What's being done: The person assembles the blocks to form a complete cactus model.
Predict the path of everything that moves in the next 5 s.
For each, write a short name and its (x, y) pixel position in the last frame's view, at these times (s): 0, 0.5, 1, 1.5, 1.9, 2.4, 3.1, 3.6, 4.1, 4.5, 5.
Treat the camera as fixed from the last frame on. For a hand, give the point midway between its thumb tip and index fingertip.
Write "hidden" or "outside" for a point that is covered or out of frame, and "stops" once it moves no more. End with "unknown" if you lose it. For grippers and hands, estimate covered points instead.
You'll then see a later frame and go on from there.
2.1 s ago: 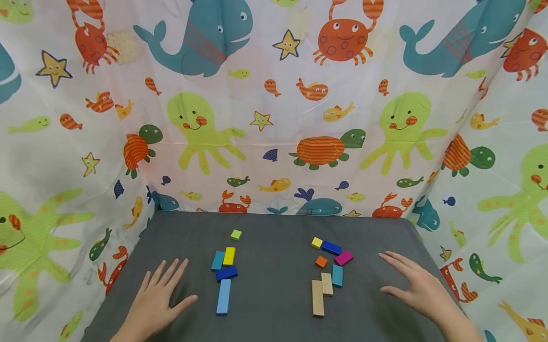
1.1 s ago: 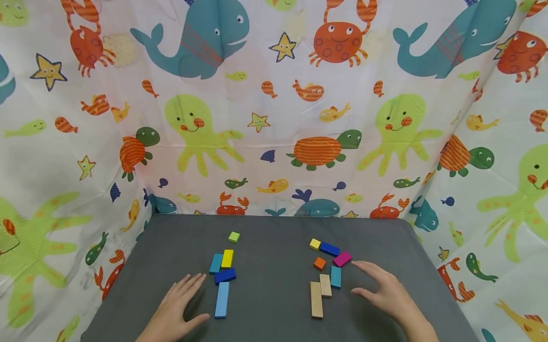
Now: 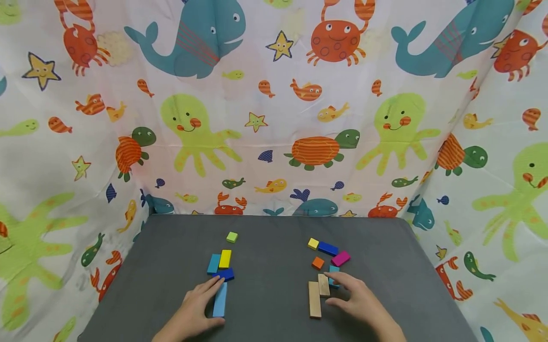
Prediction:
long light blue block: (220, 300) (220, 300) (221, 300) (227, 302) (240, 307) (259, 320) (280, 329) (286, 328) stops
long natural wood block: (314, 299) (314, 299) (314, 299) (315, 298) (315, 298) (315, 298) (315, 299) (315, 299) (312, 297) (300, 289) (291, 291)
left hand: (230, 296) (229, 297) (231, 299) (236, 300) (250, 304) (269, 317) (289, 328) (296, 327) (294, 333) (295, 330) (293, 326)
right hand: (326, 284) (320, 288) (315, 293) (312, 296) (312, 297) (312, 298) (311, 299) (310, 299) (308, 295) (297, 286) (288, 289)

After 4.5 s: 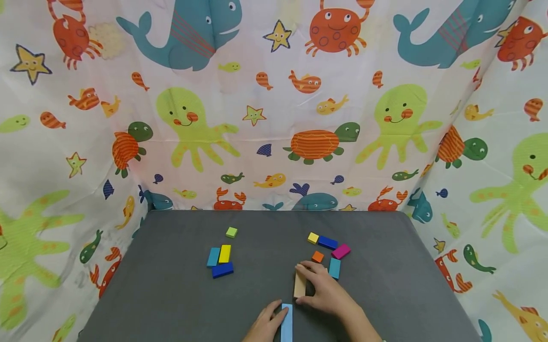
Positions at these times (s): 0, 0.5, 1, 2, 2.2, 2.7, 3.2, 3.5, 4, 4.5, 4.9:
long natural wood block: (300, 284) (290, 285) stops
left hand: (295, 325) (293, 320) (290, 320) (290, 319) (290, 319) (290, 311) (295, 305) stops
right hand: (297, 281) (288, 284) (284, 286) (283, 284) (282, 284) (283, 282) (298, 263) (307, 255) (313, 251) (315, 255) (317, 257)

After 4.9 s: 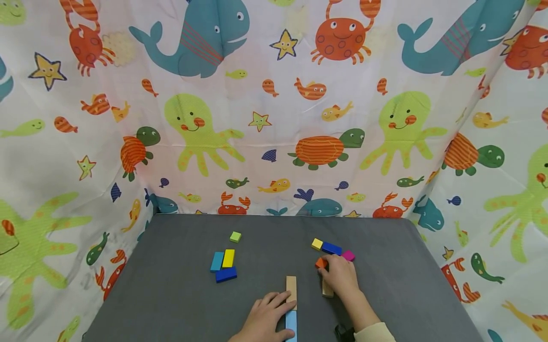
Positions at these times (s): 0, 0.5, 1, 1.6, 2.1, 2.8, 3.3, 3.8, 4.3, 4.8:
small orange square block: (321, 263) (314, 259) (302, 257) (293, 263) (292, 271) stops
right hand: (321, 263) (315, 257) (302, 257) (294, 263) (293, 267) (293, 262) (302, 264) (317, 272) (327, 282) (329, 284)

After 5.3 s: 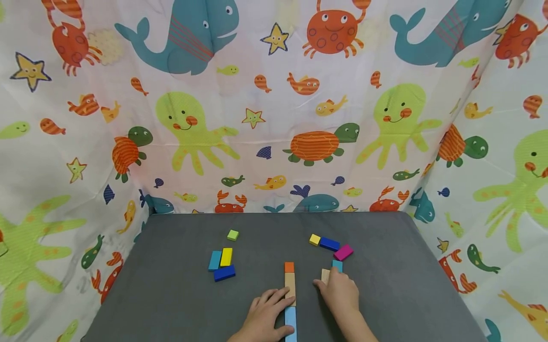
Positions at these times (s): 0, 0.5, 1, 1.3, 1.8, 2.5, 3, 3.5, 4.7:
short natural wood block: (325, 277) (315, 277) (307, 277) (305, 279) stops
right hand: (326, 277) (318, 277) (311, 277) (308, 278) (304, 282) (311, 269) (322, 267) (330, 268) (329, 264)

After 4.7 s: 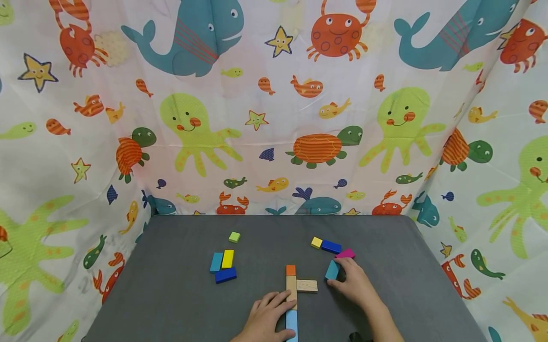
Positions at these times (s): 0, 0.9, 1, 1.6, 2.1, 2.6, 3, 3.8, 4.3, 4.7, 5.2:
teal rectangular block: (332, 271) (316, 264) (316, 264) (313, 269) stops
right hand: (331, 268) (318, 262) (316, 262) (313, 266) (312, 267) (312, 267) (317, 259) (326, 247) (330, 244) stops

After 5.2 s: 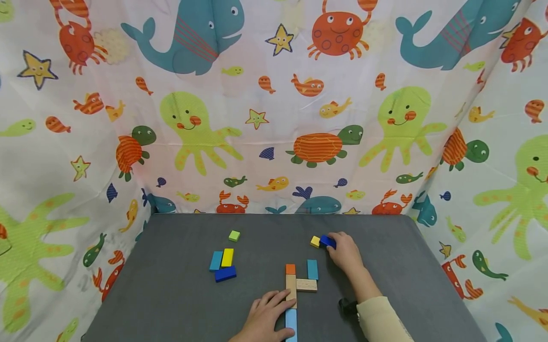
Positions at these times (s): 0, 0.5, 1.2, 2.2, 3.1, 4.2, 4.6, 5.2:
dark blue rectangular block: (328, 241) (314, 241) (309, 242) (309, 249) stops
right hand: (329, 240) (313, 237) (310, 238) (310, 242) (317, 243) (336, 243) (343, 244) (347, 248)

